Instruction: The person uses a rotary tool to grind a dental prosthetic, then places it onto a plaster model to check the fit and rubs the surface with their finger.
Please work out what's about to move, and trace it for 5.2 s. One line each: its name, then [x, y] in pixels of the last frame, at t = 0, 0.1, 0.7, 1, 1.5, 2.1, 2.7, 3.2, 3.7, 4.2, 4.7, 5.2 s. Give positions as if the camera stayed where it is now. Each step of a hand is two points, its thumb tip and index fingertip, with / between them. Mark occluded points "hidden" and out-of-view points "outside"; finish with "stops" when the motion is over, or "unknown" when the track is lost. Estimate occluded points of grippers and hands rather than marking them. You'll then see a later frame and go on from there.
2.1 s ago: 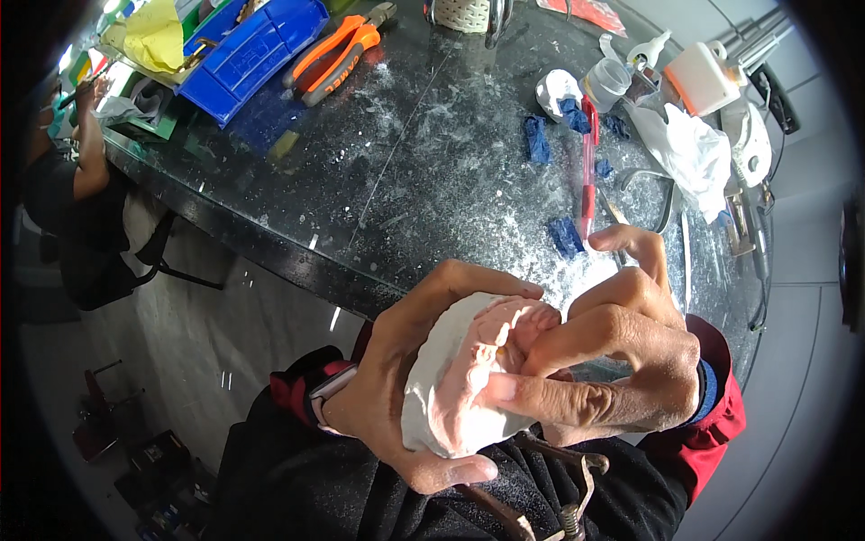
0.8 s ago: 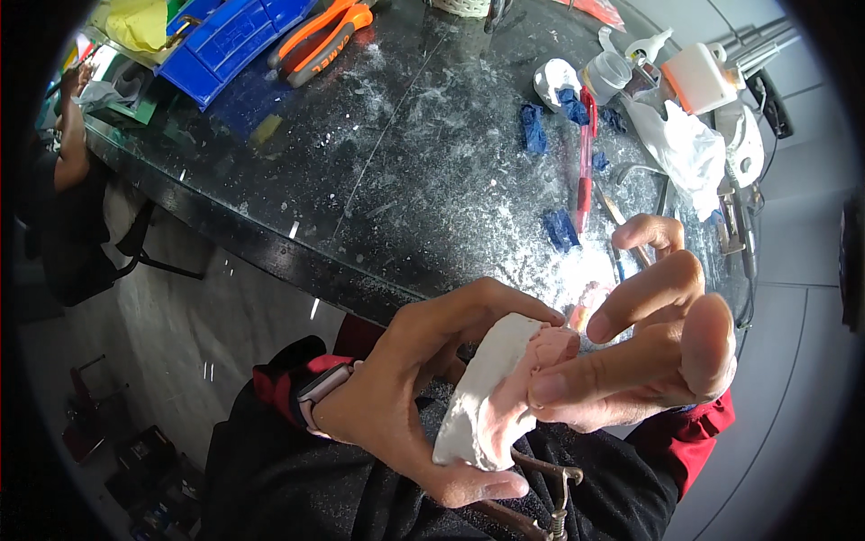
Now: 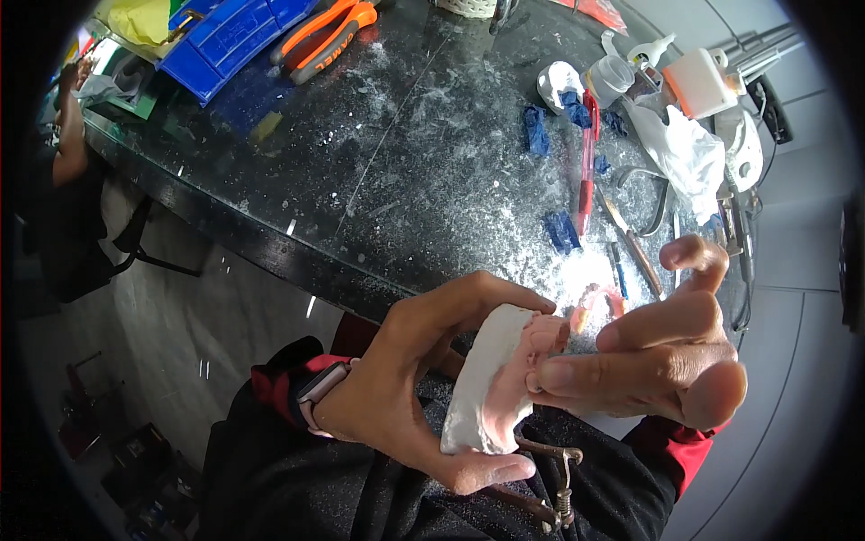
pink and white plaster dental model on metal articulator: [500, 379] [496, 377] [497, 377] [492, 374] [504, 380] [498, 364] [485, 341] [484, 343] [455, 305] [450, 303] [459, 314] [458, 311]
left hand: [502, 489]/[543, 305] [500, 491]/[545, 310] [514, 450]/[560, 321] [518, 460]/[545, 297] [519, 450]/[522, 279] [516, 451]/[553, 294] [481, 429]/[527, 270] [471, 436]/[529, 271] [447, 417]/[504, 238] [454, 412]/[496, 235] [460, 433]/[502, 238] [474, 418]/[502, 227]
right hand: [529, 409]/[737, 327] [527, 406]/[728, 340] [554, 385]/[693, 245] [542, 398]/[691, 320] [527, 403]/[723, 344] [517, 394]/[776, 335] [527, 102]/outside [503, 104]/outside [517, 294]/[506, 253] [543, 309]/[533, 210] [502, 289]/[647, 64] [519, 286]/[706, 191]

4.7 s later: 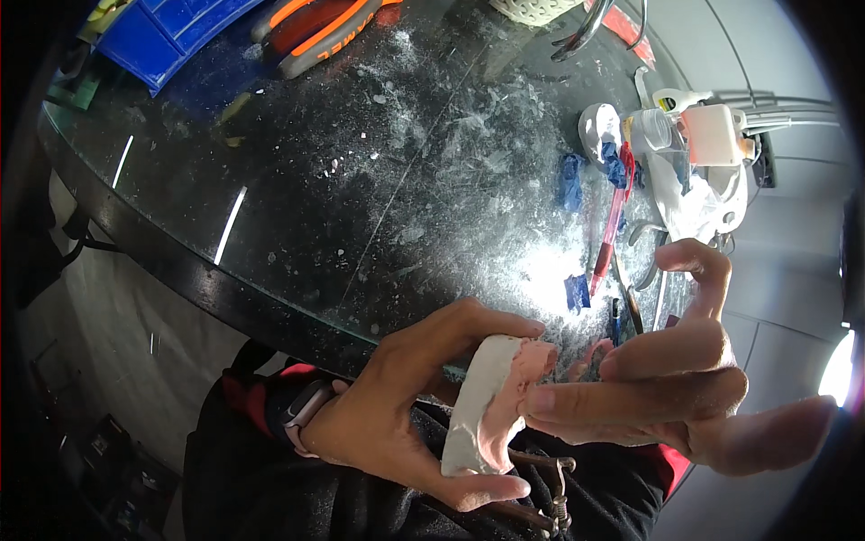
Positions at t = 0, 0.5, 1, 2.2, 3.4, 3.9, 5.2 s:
pink and white plaster dental model on metal articulator: [493, 403] [497, 406] [495, 400] [499, 403] [503, 443] [517, 447] [512, 418]
left hand: [501, 503]/[534, 321] [515, 492]/[543, 321] [511, 491]/[537, 321] [506, 479]/[539, 315] [516, 465]/[536, 371] [529, 478]/[564, 348] [450, 343]/[569, 345]
right hand: [537, 381]/[779, 417] [558, 386]/[750, 436] [520, 373]/[756, 404] [585, 434]/[672, 450] [534, 446]/[545, 358] [528, 435]/[572, 313] [604, 394]/[679, 201]

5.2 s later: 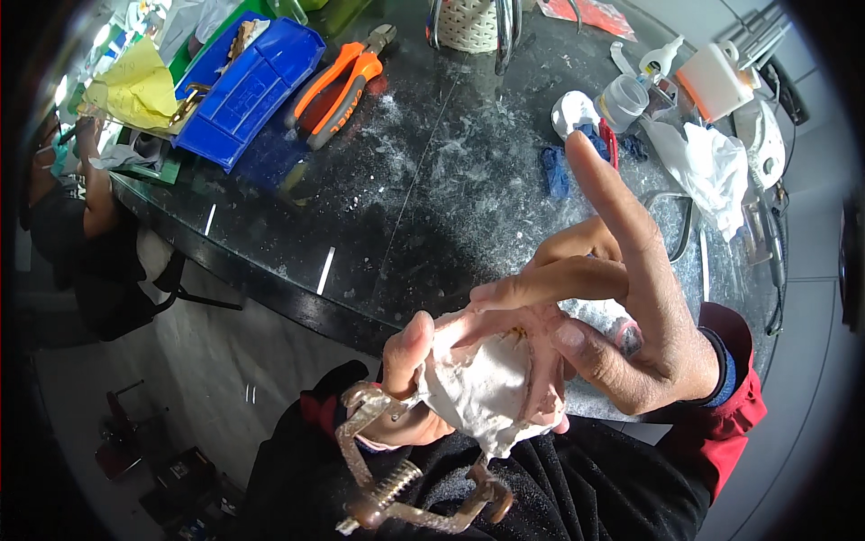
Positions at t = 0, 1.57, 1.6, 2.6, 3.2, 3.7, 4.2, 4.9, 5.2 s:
pink and white plaster dental model on metal articulator: [492, 379] [438, 287] [437, 286] [462, 256] stops
pink partial denture: [628, 328] [628, 328] [628, 328] [621, 341] [674, 350] [684, 352] [701, 359] [698, 366] [696, 371]
rotary grinding handpiece: hidden hidden hidden [809, 225] [783, 246] [725, 369] [731, 373] stops
left hand: [400, 291]/[567, 319] [473, 365]/[397, 207] [466, 364]/[394, 207] [590, 359]/[596, 329] [637, 390]/[671, 344] [641, 372]/[708, 308] [672, 396]/[716, 335] [673, 392]/[680, 348] [673, 399]/[681, 349]
right hand: [559, 344]/[577, 141] [738, 252]/[746, 225] [743, 243]/[752, 217] [794, 215]/[817, 214] [773, 235]/[779, 216] [673, 367]/[699, 325] [686, 343]/[706, 328] [696, 351]/[708, 333] [691, 371]/[711, 329]

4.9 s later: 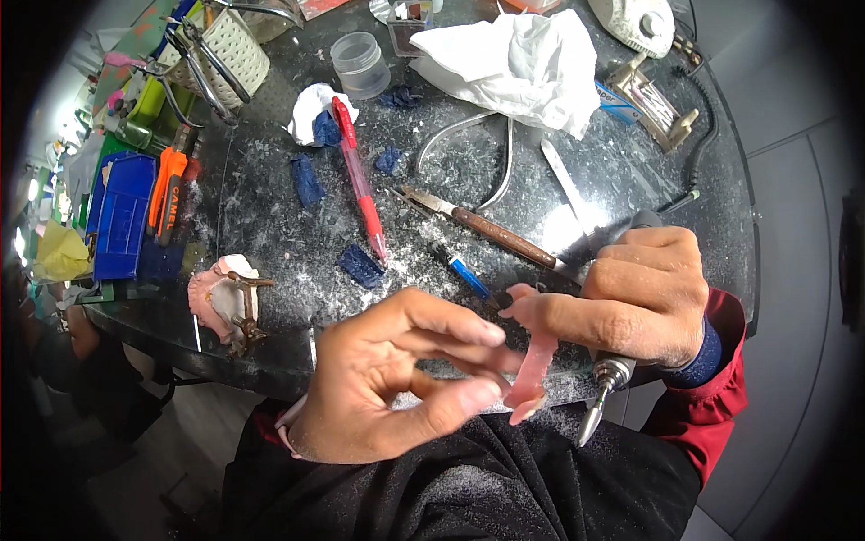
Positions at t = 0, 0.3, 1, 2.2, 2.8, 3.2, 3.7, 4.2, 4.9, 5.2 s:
pink partial denture: [535, 354] [511, 372] [405, 330] [396, 342] [389, 360] [391, 366] [391, 353] [392, 347] [391, 349] [380, 380]
rotary grinding handpiece: [618, 354] [607, 357] [578, 331] [571, 334] [566, 346] [566, 350] [560, 351] [560, 352] [567, 343] [574, 359]
left hand: [481, 403]/[484, 336] [501, 408]/[472, 341] [445, 369]/[450, 303] [437, 363]/[423, 285] [446, 377]/[429, 295] [451, 371]/[418, 380] [456, 362]/[426, 391] [455, 362]/[432, 393] [451, 358]/[433, 390] [447, 390]/[448, 379]
right hand: [548, 324]/[534, 301] [535, 361]/[535, 295] [497, 366]/[584, 305] [493, 360]/[600, 314] [496, 362]/[592, 317] [493, 360]/[590, 322] [493, 357]/[589, 322] [493, 359]/[594, 324] [494, 357]/[592, 318] [494, 378]/[598, 338]

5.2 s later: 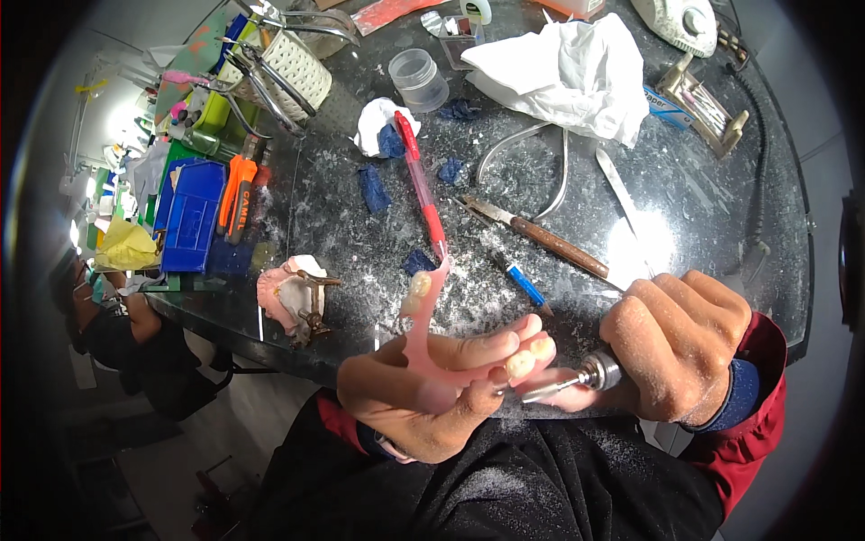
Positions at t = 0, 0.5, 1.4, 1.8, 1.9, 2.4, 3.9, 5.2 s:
pink partial denture: [430, 365] [421, 408] [421, 348] [425, 347] [425, 346] [427, 354] [476, 314] [427, 329]
rotary grinding handpiece: [615, 364] [608, 372] [608, 360] [602, 358] [599, 358] [601, 361] [624, 360] [617, 339]
left hand: [493, 383]/[494, 373] [486, 391]/[494, 359] [488, 365]/[472, 332] [488, 363]/[465, 333] [489, 363]/[466, 333] [497, 376]/[450, 342] [493, 347]/[422, 215] [471, 352]/[442, 288]
right hand: [539, 377]/[639, 344] [526, 389]/[624, 350] [516, 383]/[628, 341] [512, 384]/[625, 338] [511, 382]/[624, 339] [524, 372]/[630, 344] [564, 337]/[639, 329] [566, 341]/[643, 316]

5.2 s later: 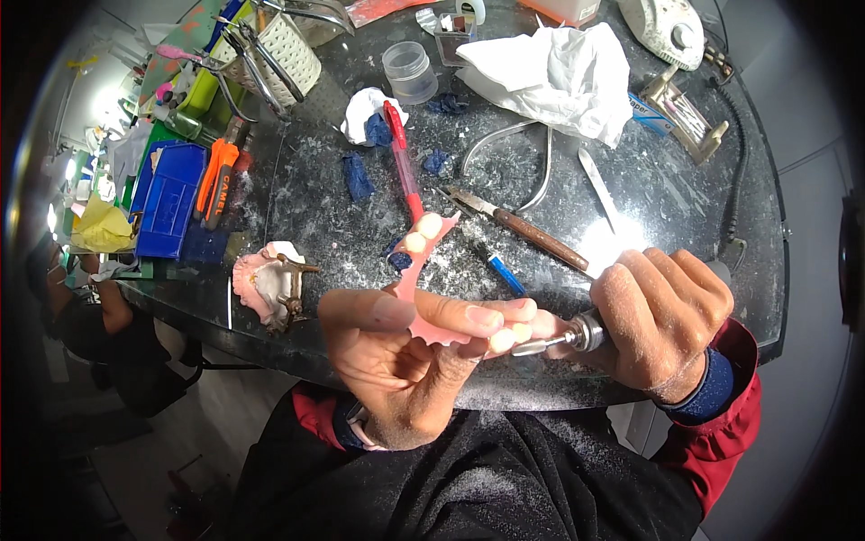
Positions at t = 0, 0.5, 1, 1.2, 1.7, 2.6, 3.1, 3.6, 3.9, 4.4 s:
pink partial denture: [416, 311] [410, 311] [408, 307] [410, 307] [410, 308] [409, 312] [408, 312] [400, 318] [401, 328] [413, 344]
left hand: [460, 335]/[433, 269] [466, 330]/[431, 267] [471, 337]/[379, 261] [466, 332]/[370, 251] [466, 330]/[406, 235] [475, 335]/[394, 238] [478, 339]/[382, 250] [478, 341]/[385, 216] [477, 350]/[381, 232] [483, 357]/[368, 269]
right hand: [550, 329]/[627, 305] [605, 316]/[619, 308] [578, 314]/[634, 306] [539, 331]/[629, 298] [548, 332]/[633, 289] [540, 329]/[630, 291] [536, 327]/[630, 289] [542, 331]/[634, 289] [542, 344]/[635, 297] [530, 364]/[638, 312]

